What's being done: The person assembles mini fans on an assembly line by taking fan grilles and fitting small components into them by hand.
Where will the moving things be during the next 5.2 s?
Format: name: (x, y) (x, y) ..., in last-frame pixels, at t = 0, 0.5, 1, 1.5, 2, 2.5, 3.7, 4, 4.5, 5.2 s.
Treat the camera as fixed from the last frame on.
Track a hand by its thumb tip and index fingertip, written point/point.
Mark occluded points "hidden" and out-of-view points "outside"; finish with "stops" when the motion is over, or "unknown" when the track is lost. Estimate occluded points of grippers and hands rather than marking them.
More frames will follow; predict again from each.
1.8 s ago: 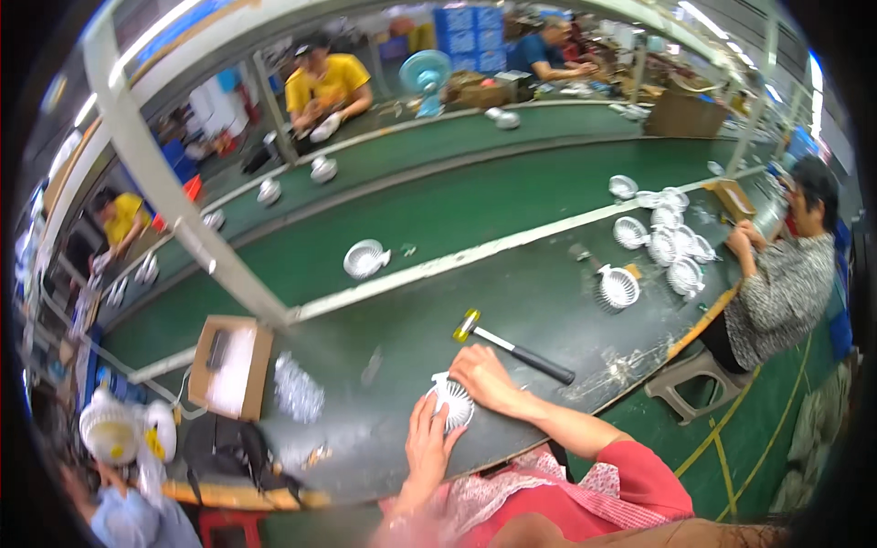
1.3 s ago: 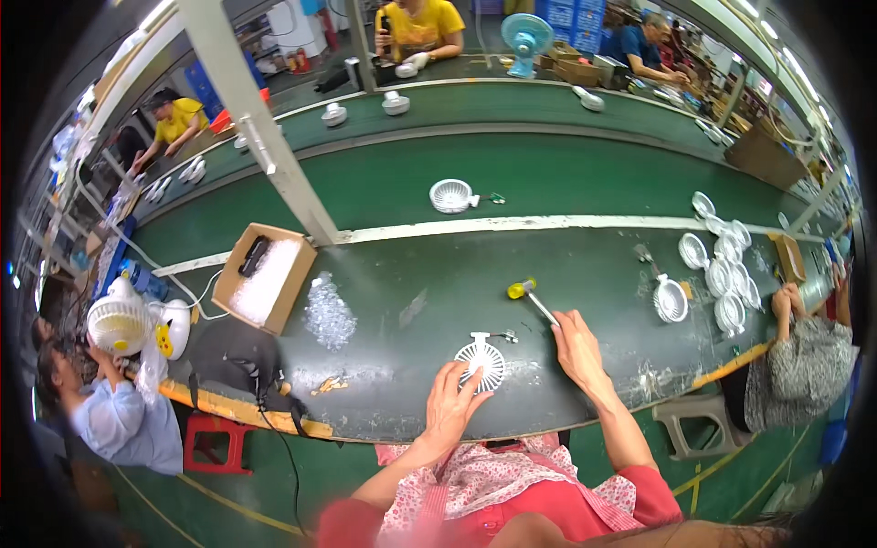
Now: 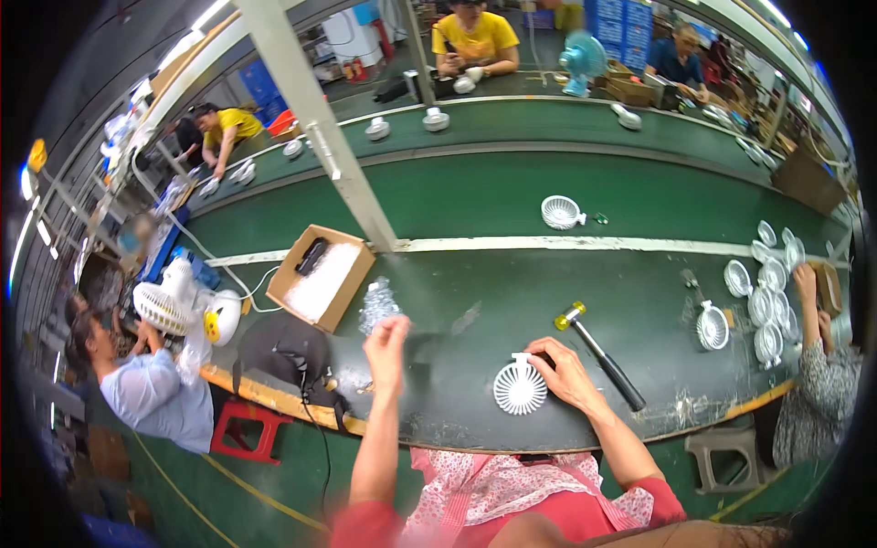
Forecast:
yellow-headed mallet with black grip: (600, 356) (600, 356) (600, 356) (600, 356) (600, 356) (600, 356) (600, 356) (600, 356) (598, 340) (586, 336)
white round fan grille: (519, 388) (525, 389) (542, 357) (574, 226) stops
white round fan grille: (559, 211) (559, 211) (559, 211) (624, 215) (545, 321) (502, 347) (515, 358) (512, 359) (512, 366) (511, 374)
left hand: (402, 322)/(403, 319) (499, 355)/(505, 347) (499, 352)/(498, 335) (517, 383)/(518, 365) (533, 385)/(519, 339) (518, 380)/(522, 360) (523, 353)/(519, 348) (520, 383)/(511, 356) (521, 396)/(525, 376) (477, 375)/(475, 360)
right hand: (532, 361)/(530, 353) (527, 364)/(527, 353) (542, 327)/(542, 322) (604, 230)/(609, 213) (525, 349)/(529, 342) (542, 380)/(541, 357) (534, 350)/(531, 343) (538, 339)/(541, 339) (601, 350)/(606, 332) (590, 338)/(591, 321)

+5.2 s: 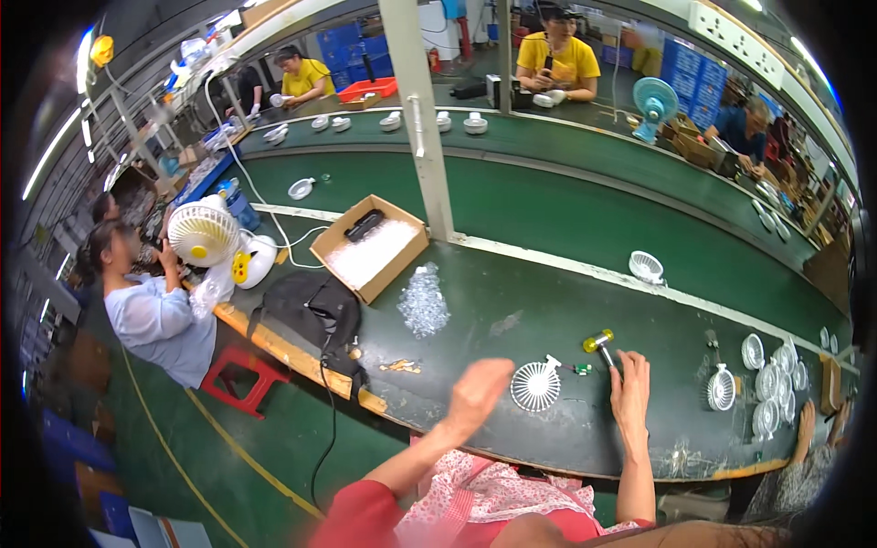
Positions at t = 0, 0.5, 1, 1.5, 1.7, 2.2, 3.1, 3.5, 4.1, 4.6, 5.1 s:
yellow-headed mallet with black grip: (611, 367) (620, 384) stops
white round fan grille: (534, 386) (535, 386) (535, 389) (550, 385) (546, 391) (552, 389) (564, 401) (586, 396) (688, 277) stops
white round fan grille: (721, 389) (721, 389) (721, 389) (721, 389) (721, 389) (721, 389) (721, 389) (721, 389) (725, 390) (572, 369) (542, 362)
left hand: (501, 380)/(503, 365) (398, 306)/(399, 301) (390, 304)/(384, 298) (485, 335)/(491, 327) (512, 353)/(518, 345) (526, 370)/(530, 358) (529, 367)/(534, 363) (539, 361)/(543, 347) (538, 358)/(544, 347) (535, 384)/(554, 377) (535, 396)/(550, 385)
right hand: (613, 370)/(617, 355) (555, 370)/(553, 358) (548, 371)/(549, 364) (552, 374)/(553, 363) (548, 377)/(550, 364) (550, 373)/(553, 363) (556, 381)/(560, 375) (560, 370)/(560, 362) (701, 385)/(709, 384) (583, 391)/(576, 368) (554, 395)/(560, 380)

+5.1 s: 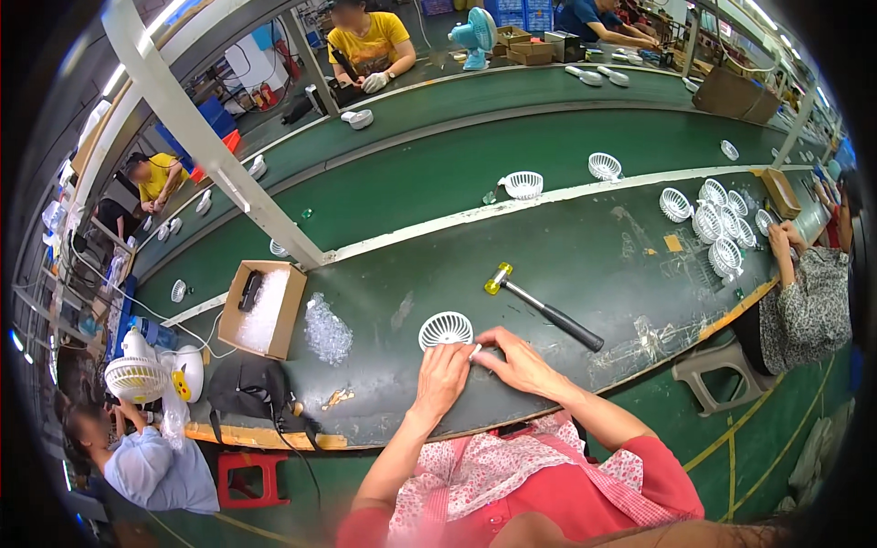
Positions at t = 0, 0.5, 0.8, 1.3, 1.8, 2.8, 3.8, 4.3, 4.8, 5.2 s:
white round fan grille: (445, 334) (436, 332) (454, 342) (463, 359) (451, 360) (431, 379) (445, 371) (480, 201) (517, 191) (517, 191)
white round fan grille: (279, 247) (279, 247) (279, 247) (279, 247) (279, 247) (279, 247) (279, 247) (279, 247) (424, 196) (368, 356)
left hand: (467, 364)/(473, 347) (458, 356)/(460, 345) (465, 356)/(461, 350) (479, 375)/(466, 350) (481, 380)/(466, 355) (358, 363)/(353, 360) (445, 351)/(443, 342) (467, 352)/(454, 328) (466, 350)/(461, 330) (413, 337)/(410, 326)
right hand: (481, 354)/(480, 338) (480, 351)/(481, 347) (479, 347)/(471, 344) (489, 332)/(488, 324) (536, 317)/(531, 299) (472, 337)/(471, 329) (462, 346)/(460, 339) (535, 200)/(536, 190) (443, 203)/(447, 188) (478, 285)/(466, 292)

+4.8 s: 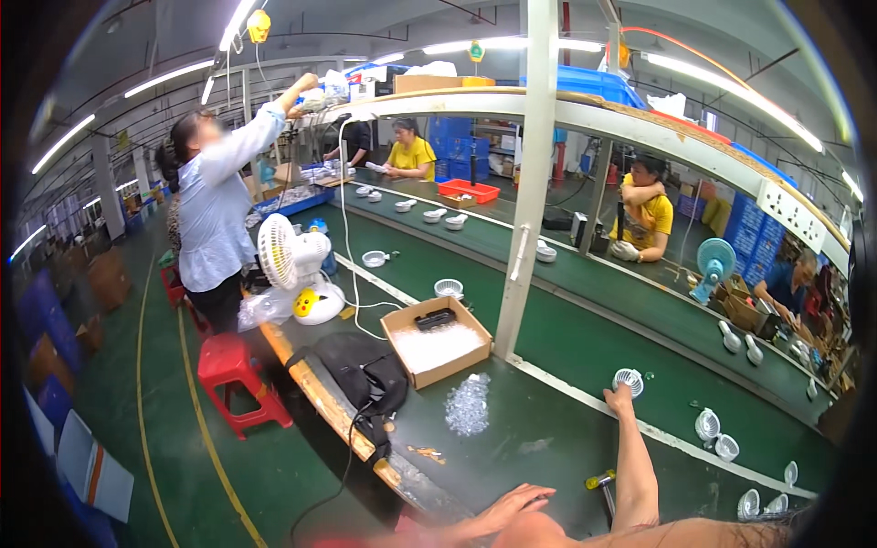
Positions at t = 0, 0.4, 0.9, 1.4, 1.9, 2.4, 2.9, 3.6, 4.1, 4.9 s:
yellow-headed mallet with black grip: (608, 501) (608, 501) (608, 501) (608, 501) (608, 501) (608, 501) (608, 501) (588, 524) (614, 516) (614, 516)
white round fan grille: (628, 382) (572, 462) (571, 506) (562, 479) (573, 477) (576, 503) (569, 510) (554, 512) (546, 514) (533, 512)
left hand: (544, 504)/(553, 489) (519, 465)/(523, 456) (545, 525)/(565, 517) (548, 511)/(557, 505) (545, 500)/(551, 495) (550, 507)/(553, 500) (531, 531)/(546, 509) (533, 539)/(542, 516) (434, 404)/(435, 398) (512, 473)/(520, 467)
right hand: (607, 390)/(617, 382) (593, 468)/(583, 467) (580, 492)/(572, 485) (556, 519)/(554, 515) (565, 505)/(564, 498) (562, 509)/(559, 507) (570, 511)/(576, 503) (589, 531)/(593, 525) (570, 506)/(572, 493) (549, 502)/(554, 493)

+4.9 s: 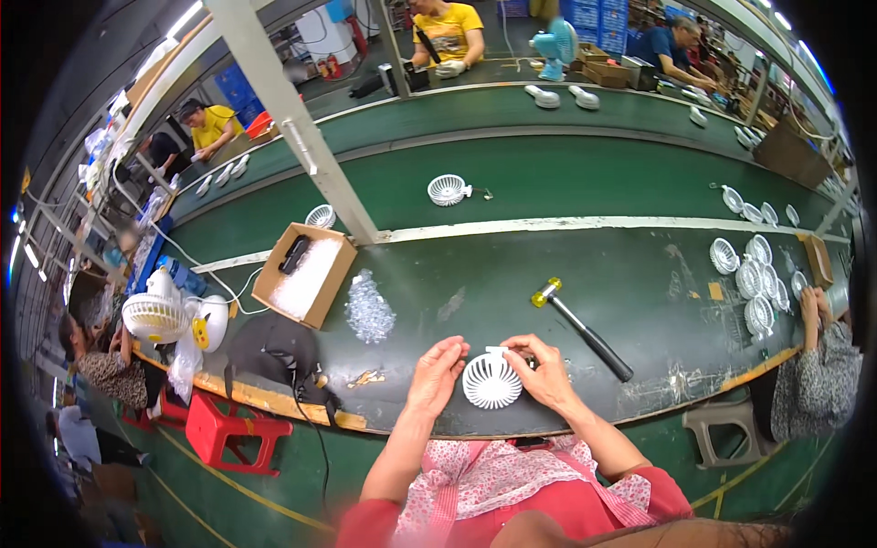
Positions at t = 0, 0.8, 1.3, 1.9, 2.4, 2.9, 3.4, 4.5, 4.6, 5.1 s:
white round fan grille: (492, 379) (505, 372) (513, 374) (615, 207) (734, 211) stops
white round fan grille: (447, 189) (447, 189) (447, 189) (447, 189) (545, 188) (498, 347) (492, 344) hidden hidden (526, 353)
left hand: (452, 348)/(456, 337) (485, 353)/(483, 341) (488, 349)/(487, 340) (486, 354)/(485, 339) (481, 343)/(472, 349) (505, 376)/(504, 345) (506, 361)/(509, 347) (505, 346)/(497, 340) (507, 355)/(500, 343) (517, 381)/(512, 354)
right hand: (505, 355)/(504, 344) (505, 356)/(505, 346) (516, 351)/(518, 346) (598, 219)/(601, 208) (540, 210)/(540, 202) (516, 367)/(509, 355) (520, 361)/(517, 346) (529, 355)/(519, 351) (527, 357)/(516, 352) (532, 334)/(535, 336)

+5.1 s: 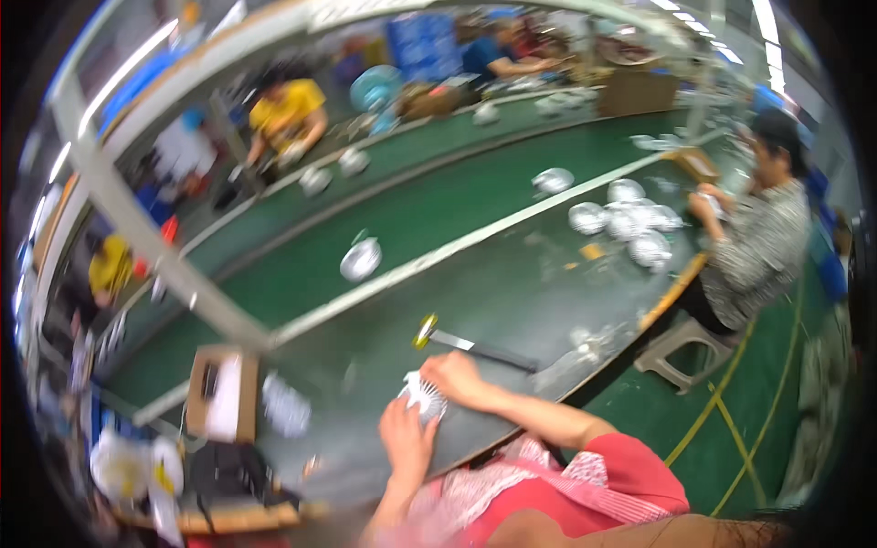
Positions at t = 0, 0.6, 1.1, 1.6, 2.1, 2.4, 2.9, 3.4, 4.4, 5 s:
white round fan grille: (423, 396) (416, 411) (430, 410) (423, 413) (402, 425) (404, 426) (406, 428) (413, 268) (463, 213) (463, 213)
white round fan grille: hidden hidden hidden hidden hidden hidden hidden (620, 220) (590, 235) (536, 263)
white round fan grille: (588, 218) (588, 218) (588, 218) (588, 218) (588, 218) (588, 218) (588, 218) (588, 218) (588, 218) (555, 221)
left hand: (430, 422)/(411, 403) (438, 428)/(418, 411) (337, 430)/(330, 425) (272, 421)/(268, 420) (346, 414)/(350, 407) (381, 405)/(384, 397) (394, 412)/(391, 404) (380, 415)/(374, 400) (400, 421)/(394, 409) (408, 419)/(402, 405)
right hand: (423, 378)/(427, 378) (472, 351)/(461, 337) (472, 350)/(463, 337) (427, 387)/(418, 378) (410, 401)/(405, 394) (408, 402)/(403, 392) (406, 400)/(401, 396) (422, 299)/(418, 278) (604, 248)/(615, 239) (540, 233)/(547, 221)

